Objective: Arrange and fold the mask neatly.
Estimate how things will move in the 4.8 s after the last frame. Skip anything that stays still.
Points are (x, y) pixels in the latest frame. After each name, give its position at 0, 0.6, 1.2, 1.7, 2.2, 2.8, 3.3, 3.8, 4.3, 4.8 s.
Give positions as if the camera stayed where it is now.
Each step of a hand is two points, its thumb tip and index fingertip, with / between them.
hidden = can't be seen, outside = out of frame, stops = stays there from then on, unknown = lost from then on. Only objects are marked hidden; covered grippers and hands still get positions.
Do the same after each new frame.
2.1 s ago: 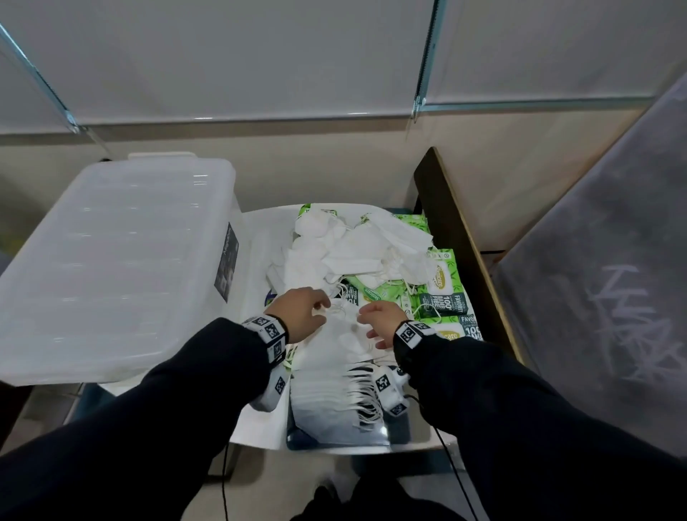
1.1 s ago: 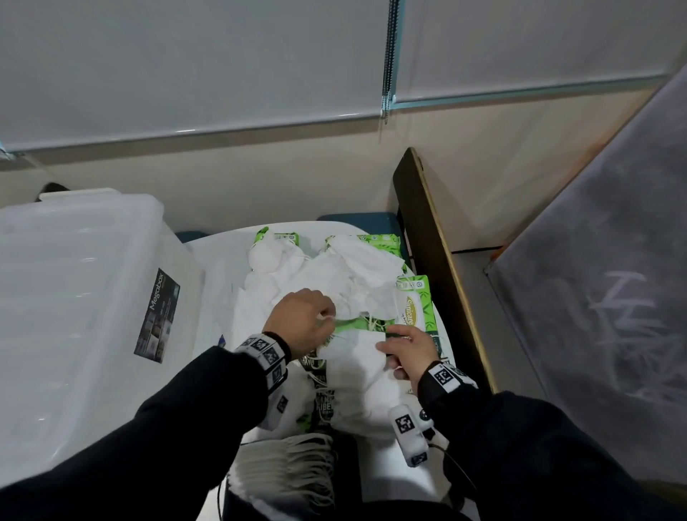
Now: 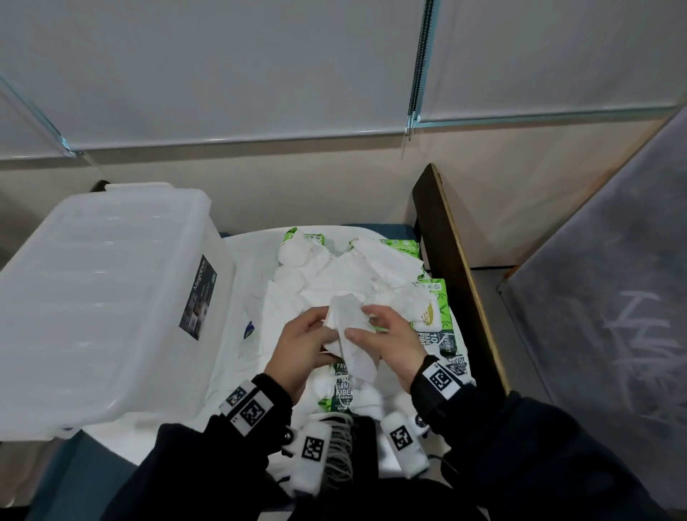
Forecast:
white folded mask: (338, 325) (330, 318) (276, 363) (258, 402) (274, 459) (295, 470) hidden hidden hidden hidden
white folded mask: (355, 336) (333, 323) (274, 371) (255, 414) (269, 470) (292, 479) hidden hidden hidden hidden
left hand: (339, 336)/(347, 316) (305, 364)/(293, 309) (264, 385)/(258, 348) (240, 424)/(236, 392) (248, 448)/(262, 423) (265, 471)/(277, 454) (278, 406)/(267, 407) (331, 319)/(328, 280) (356, 329)/(360, 313) (373, 354)/(367, 334)
right hand: (348, 335)/(359, 314) (347, 341)/(356, 345) (321, 375)/(316, 383) (310, 398)/(317, 415) (295, 451)/(308, 452) (333, 475)/(333, 463) (352, 392)/(358, 396) (386, 315)/(388, 313) (396, 270)/(402, 253) (387, 309)/(389, 298)

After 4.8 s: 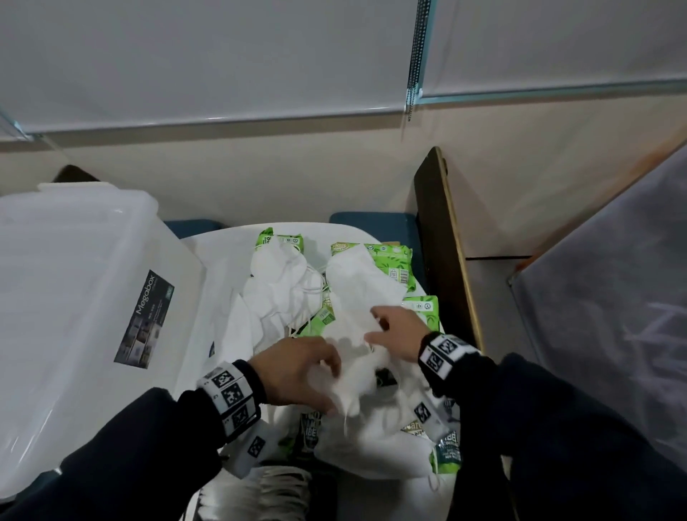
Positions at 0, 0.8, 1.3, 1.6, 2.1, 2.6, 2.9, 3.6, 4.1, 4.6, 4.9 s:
white folded mask: (360, 274) (365, 276) (388, 279) (387, 257) (277, 302) (241, 373) (215, 416) (191, 442) (199, 435) (226, 404) (227, 403)
white folded mask: hidden hidden hidden hidden (343, 329) (318, 347) (238, 413) (202, 444) (208, 436) (223, 420) (224, 418)
left hand: (335, 409)/(334, 375) (322, 326)/(324, 318) (371, 304)/(363, 266) (339, 272)/(328, 271) (268, 291)/(264, 289) (228, 368)/(232, 356) (203, 417)/(215, 394) (174, 439)/(181, 399) (173, 409)/(189, 410) (191, 411)/(193, 406) (182, 425)/(194, 415)
right hand: (364, 338)/(369, 322) (386, 280)/(393, 275) (409, 281)/(410, 269) (414, 259)/(419, 251) (359, 306)/(351, 296) (339, 318)/(334, 328) (254, 361)/(264, 359) (277, 426)/(266, 451) (237, 438)/(242, 468) (261, 433)/(273, 422) (247, 432)/(252, 404)

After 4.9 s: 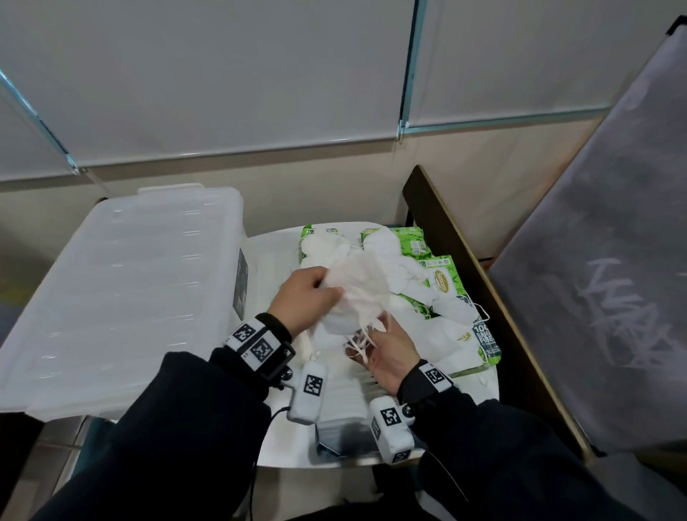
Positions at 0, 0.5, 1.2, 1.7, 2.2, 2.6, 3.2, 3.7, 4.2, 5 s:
white folded mask: (356, 290) (325, 320) (348, 402) (357, 420) (354, 412) (361, 426) hidden hidden hidden hidden
white folded mask: (352, 305) (323, 335) (350, 406) (360, 424) (356, 415) (362, 430) hidden hidden hidden hidden
left hand: (342, 292)/(341, 293) (307, 322)/(307, 314) (320, 390)/(339, 369) (338, 396)/(340, 388) (328, 397)/(326, 394) (327, 427)/(320, 424) (323, 432)/(319, 418) (337, 447)/(344, 389) (335, 434)/(345, 371) (368, 313)/(362, 305)
right hand: (360, 325)/(359, 309) (350, 336)/(353, 331) (367, 398)/(371, 389) (370, 400)/(375, 392) (377, 398)/(382, 390) (393, 425)/(389, 414) (387, 390)/(389, 397) (394, 372)/(399, 378) (395, 368)/(399, 380) (433, 301)/(428, 310)

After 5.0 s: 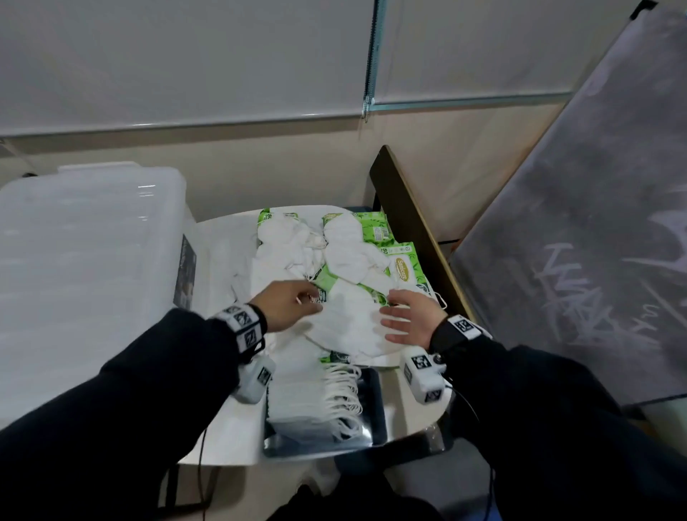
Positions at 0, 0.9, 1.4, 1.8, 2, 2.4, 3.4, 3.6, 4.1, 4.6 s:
white folded mask: hidden (333, 265) (311, 263) (302, 267) (290, 303) (273, 354) (310, 422) (310, 424) hidden hidden
white folded mask: (353, 261) (360, 262) (378, 233) (315, 279) (298, 307) (281, 354) (314, 420) (313, 423) hidden hidden
left hand: (321, 307)/(317, 297) (319, 264)/(312, 257) (291, 242)/(289, 247) (312, 252)/(301, 257) (286, 310)/(290, 283) (257, 355)/(263, 329) (280, 432)/(278, 417) (283, 422)/(275, 420) (298, 375)/(282, 370) (338, 321)/(329, 294)
right hand: (388, 293)/(384, 302) (369, 254)/(371, 246) (395, 233)/(394, 228) (316, 296)/(309, 283) (322, 290)/(328, 269) (312, 359)/(317, 360) (337, 432)/(348, 420) (339, 426)/(340, 417) (358, 359)/(358, 361) (371, 312)/(371, 305)

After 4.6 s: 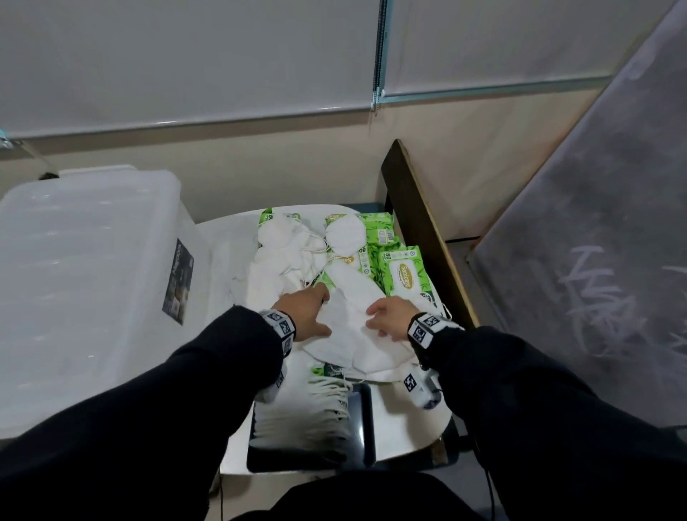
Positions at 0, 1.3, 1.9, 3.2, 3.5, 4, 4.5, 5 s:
white folded mask: hidden (297, 272) (302, 247) (258, 388) (269, 437) (287, 438) (301, 444) (302, 444)
white folded mask: (346, 234) (345, 239) (311, 253) (265, 390) (274, 439) (292, 440) (304, 447) (304, 446)
left hand: (331, 332)/(324, 303) (294, 268)/(290, 262) (320, 243)/(306, 242) (229, 374)/(235, 346) (237, 431)/(240, 421) (257, 432)/(255, 423) (271, 449)/(270, 442) (268, 449)/(268, 444)
right hand: (367, 323)/(368, 316) (356, 249)/(367, 245) (305, 295)/(309, 274) (288, 398)/(300, 389) (298, 434)/(308, 429) (324, 417)/(333, 413) (329, 445)/(332, 431) (328, 439)/(326, 439)

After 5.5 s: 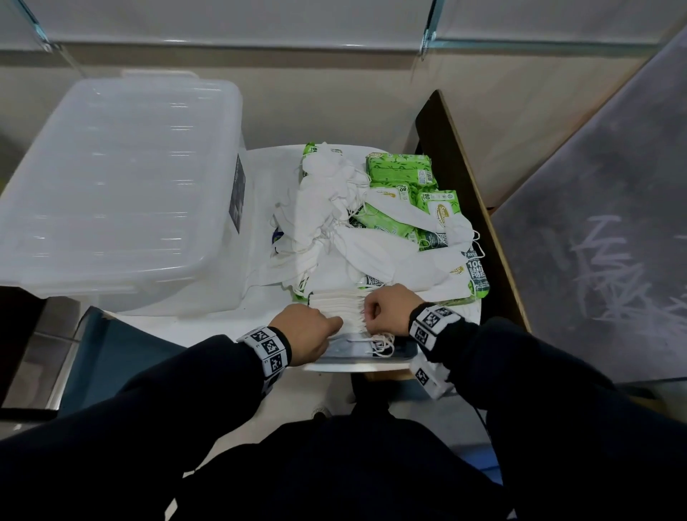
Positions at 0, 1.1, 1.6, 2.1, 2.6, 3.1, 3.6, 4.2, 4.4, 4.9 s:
white mask with tangled loops: hidden (325, 164) (325, 164) (325, 164) (325, 164) (325, 164) (340, 184) (374, 186) (362, 191) (349, 185)
white folded mask: hidden hidden hidden hidden hidden hidden hidden (403, 201) (416, 203) (410, 219)
left hand: (324, 336)/(322, 330) (337, 342)/(341, 293) (356, 341)/(348, 280) (355, 337)/(349, 273) (337, 230)/(321, 201) (361, 216)/(346, 170) (330, 191)/(344, 177) (369, 155)/(366, 170) (364, 186)/(352, 192) (341, 164)/(339, 168)
right hand: (373, 326)/(374, 324) (393, 289)/(373, 305) (389, 292)/(365, 306) (402, 282)/(395, 299) (436, 238)/(430, 243) (401, 171)/(399, 173) (364, 164)/(364, 172) (431, 195)/(417, 199) (426, 220)/(437, 212) (428, 211)/(423, 209)

